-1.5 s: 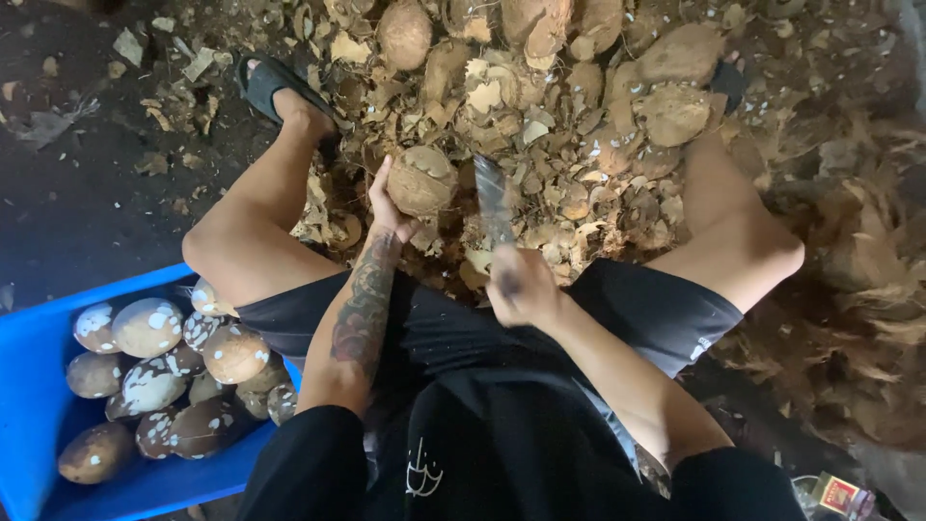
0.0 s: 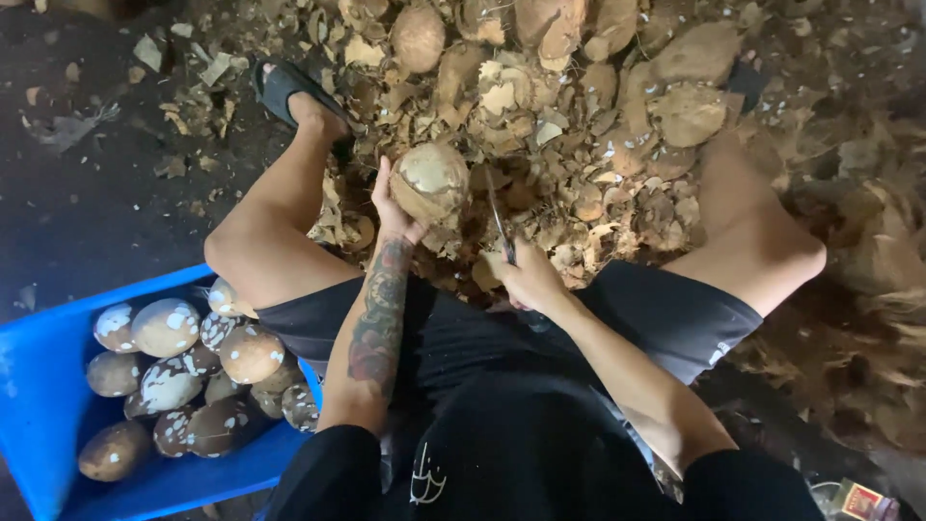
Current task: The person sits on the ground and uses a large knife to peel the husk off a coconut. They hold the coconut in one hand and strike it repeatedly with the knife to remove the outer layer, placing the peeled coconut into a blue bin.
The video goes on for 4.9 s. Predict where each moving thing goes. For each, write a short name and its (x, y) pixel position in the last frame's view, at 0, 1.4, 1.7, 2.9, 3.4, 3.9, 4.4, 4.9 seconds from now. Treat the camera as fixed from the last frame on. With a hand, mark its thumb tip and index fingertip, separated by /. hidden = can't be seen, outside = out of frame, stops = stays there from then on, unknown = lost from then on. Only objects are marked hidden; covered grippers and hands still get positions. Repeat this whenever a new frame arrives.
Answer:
large curved knife: (501, 229) (518, 205) (475, 220) (479, 219) (478, 240) (482, 237) (539, 224) (507, 205)
left hand: (388, 155)/(427, 150) (385, 152)/(425, 147) (403, 155)/(432, 157) (407, 159)/(431, 159) (397, 156)/(420, 152) (401, 156)/(428, 154) (408, 168)/(429, 167) (388, 155)/(416, 148)
right hand: (498, 268)/(502, 275) (500, 261)/(502, 258) (486, 267)/(494, 266) (496, 270)/(502, 275) (469, 294)/(472, 292) (488, 276)/(489, 270) (490, 283)/(491, 284) (497, 256)/(497, 252)

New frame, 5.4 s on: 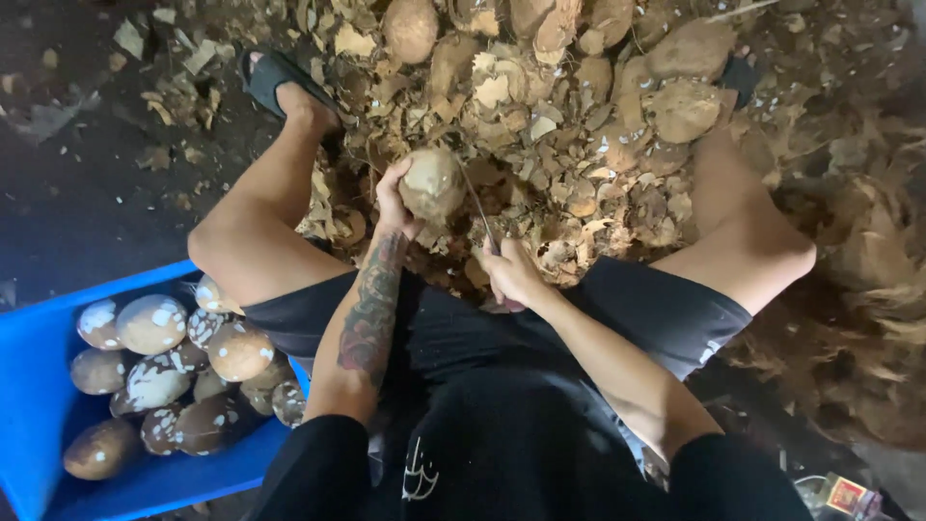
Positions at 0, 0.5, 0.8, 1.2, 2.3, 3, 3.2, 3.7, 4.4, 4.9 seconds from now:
brown coconut: (431, 184) (424, 169) (425, 165) (432, 169) (421, 175) (427, 173) (426, 180) (423, 174) (412, 176) (418, 168)
large curved knife: (480, 214) (545, 190) (474, 213) (492, 204) (485, 240) (490, 234) (497, 196) (494, 208) (490, 183) (503, 246)
left hand: (407, 153)/(427, 151) (394, 152)/(410, 141) (410, 158)/(392, 155) (406, 156)/(423, 148) (389, 155)/(416, 149) (388, 146)/(422, 141) (388, 150)/(421, 147) (383, 151)/(423, 145) (357, 158)/(408, 142) (379, 145)/(406, 139)
right hand: (482, 260)/(492, 286) (503, 270)/(505, 268) (467, 268)/(468, 245) (487, 252)/(489, 249) (476, 261)/(478, 259) (485, 251)/(487, 256) (490, 247)/(493, 242) (491, 247)/(493, 248) (490, 239)/(497, 236) (489, 254)/(493, 260)

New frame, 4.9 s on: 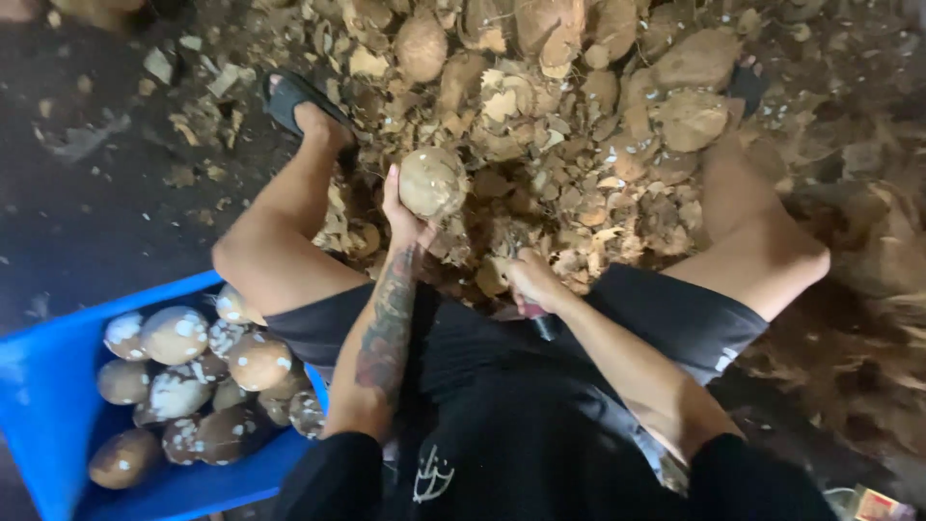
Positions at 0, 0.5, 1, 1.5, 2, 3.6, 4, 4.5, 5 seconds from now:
large curved knife: (515, 258) (475, 228) (528, 186) (506, 212) (513, 251) (507, 246) (483, 227) (582, 243) (529, 197)
left hand: (394, 162)/(419, 156) (416, 170)/(421, 161) (407, 174)/(417, 162) (385, 173)/(420, 158) (397, 157)/(433, 158) (409, 166)/(432, 166) (421, 168)/(436, 162) (398, 170)/(421, 164) (381, 165)/(419, 154)
right hand: (501, 265)/(505, 271) (482, 271)/(490, 260) (492, 265)/(500, 257) (508, 256)/(508, 257) (501, 262)/(502, 267) (496, 271)/(498, 274) (488, 257)/(492, 253) (509, 269)/(520, 275) (517, 247)/(516, 251)

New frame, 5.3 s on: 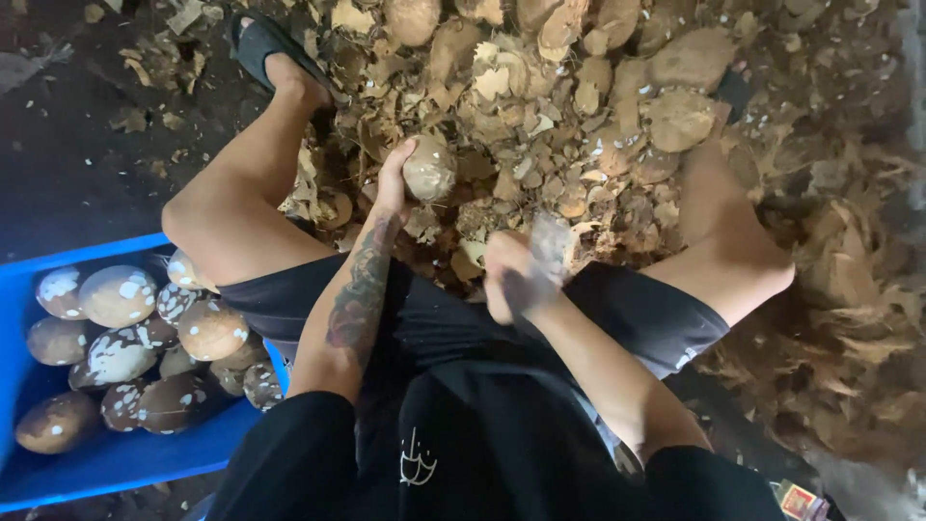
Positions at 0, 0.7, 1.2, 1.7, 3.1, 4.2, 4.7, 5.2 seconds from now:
large curved knife: (541, 260) (538, 152) (468, 206) (557, 184) (469, 202) (557, 201) (492, 193) (469, 208)
left hand: (415, 132)/(421, 136) (398, 129)/(416, 123) (406, 140)/(419, 120) (387, 136)/(405, 132) (390, 138)/(415, 133) (398, 143)/(418, 148) (390, 141)/(419, 134) (404, 147)/(423, 144)
right hand: (482, 260)/(486, 256) (482, 242)/(493, 238) (471, 250)/(475, 251) (486, 260)/(496, 264) (476, 251)/(477, 254) (500, 257)/(507, 266) (494, 234)/(492, 237) (476, 246)/(478, 254)

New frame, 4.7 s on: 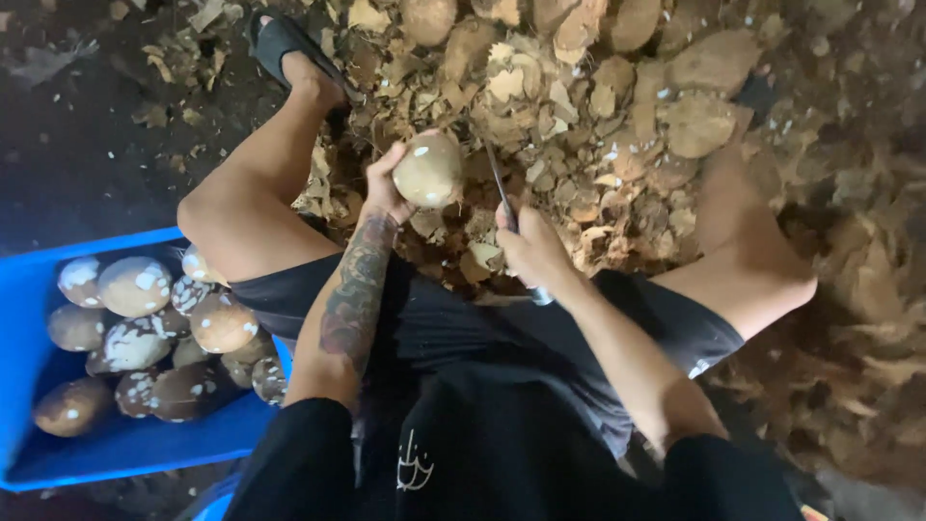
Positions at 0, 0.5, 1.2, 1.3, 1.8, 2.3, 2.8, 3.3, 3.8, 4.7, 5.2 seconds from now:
large curved knife: (502, 197) (478, 210) (498, 223) (499, 212) (471, 202) (486, 226) (482, 217) (530, 256) (511, 206) (516, 181) (461, 200)
left hand: (401, 141)/(431, 135) (416, 147)/(435, 145) (420, 142)/(441, 141) (408, 143)/(441, 139) (420, 144)/(434, 137) (411, 145)/(434, 125) (418, 139)/(433, 140) (419, 147)/(439, 157) (410, 146)/(433, 144) (411, 136)/(430, 140) (423, 145)/(447, 154)
right hand: (502, 238)/(500, 241) (484, 249)/(485, 257) (492, 252)/(490, 253) (496, 247)/(495, 254) (480, 247)/(492, 253) (480, 278)/(489, 281) (476, 251)/(483, 255) (492, 270)/(494, 279) (499, 232)/(498, 241) (484, 247)/(491, 255) (455, 236)/(476, 243)

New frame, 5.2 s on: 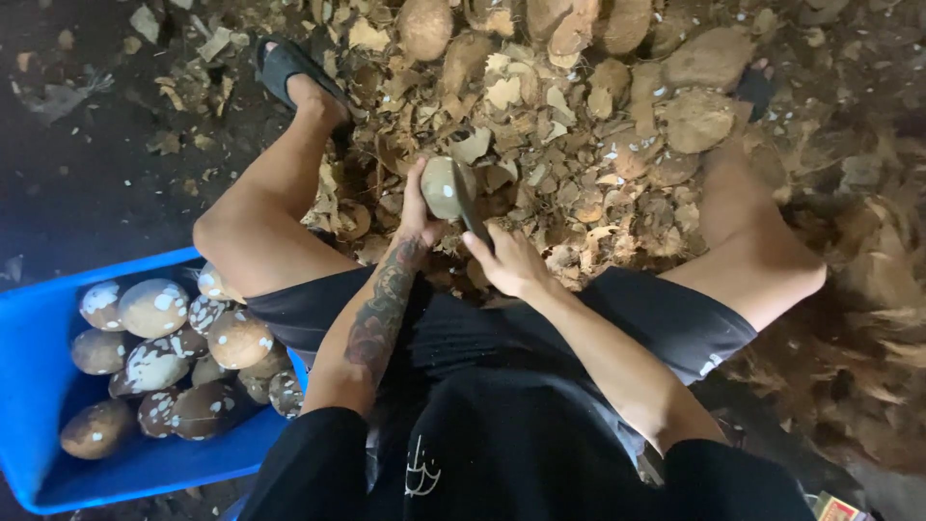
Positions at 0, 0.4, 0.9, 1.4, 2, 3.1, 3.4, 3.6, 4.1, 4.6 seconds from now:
brown coconut: (446, 188) (452, 184) (454, 194) (453, 196) (462, 207) (454, 202) (466, 202) (465, 198) (470, 209) (479, 219)
large curved knife: (469, 207) (506, 222) (489, 208) (475, 206) (524, 202) (519, 184) (484, 189) (487, 182) (488, 195) (548, 214)
left hand: (429, 156)/(452, 163) (427, 148)/(449, 154) (433, 162)/(459, 161) (431, 168)/(456, 168) (436, 171)/(468, 162) (422, 168)/(467, 148) (463, 193)/(464, 170) (469, 194)/(466, 164) (465, 192)/(474, 178) (464, 210)/(480, 169)
right hand: (465, 242)/(486, 248) (494, 207)/(496, 242) (477, 221)/(496, 230) (473, 229)/(490, 234) (508, 189)/(510, 221) (509, 192)/(516, 186) (470, 220)/(488, 177) (469, 203)/(486, 171) (479, 215)/(501, 177) (538, 171)/(531, 185)

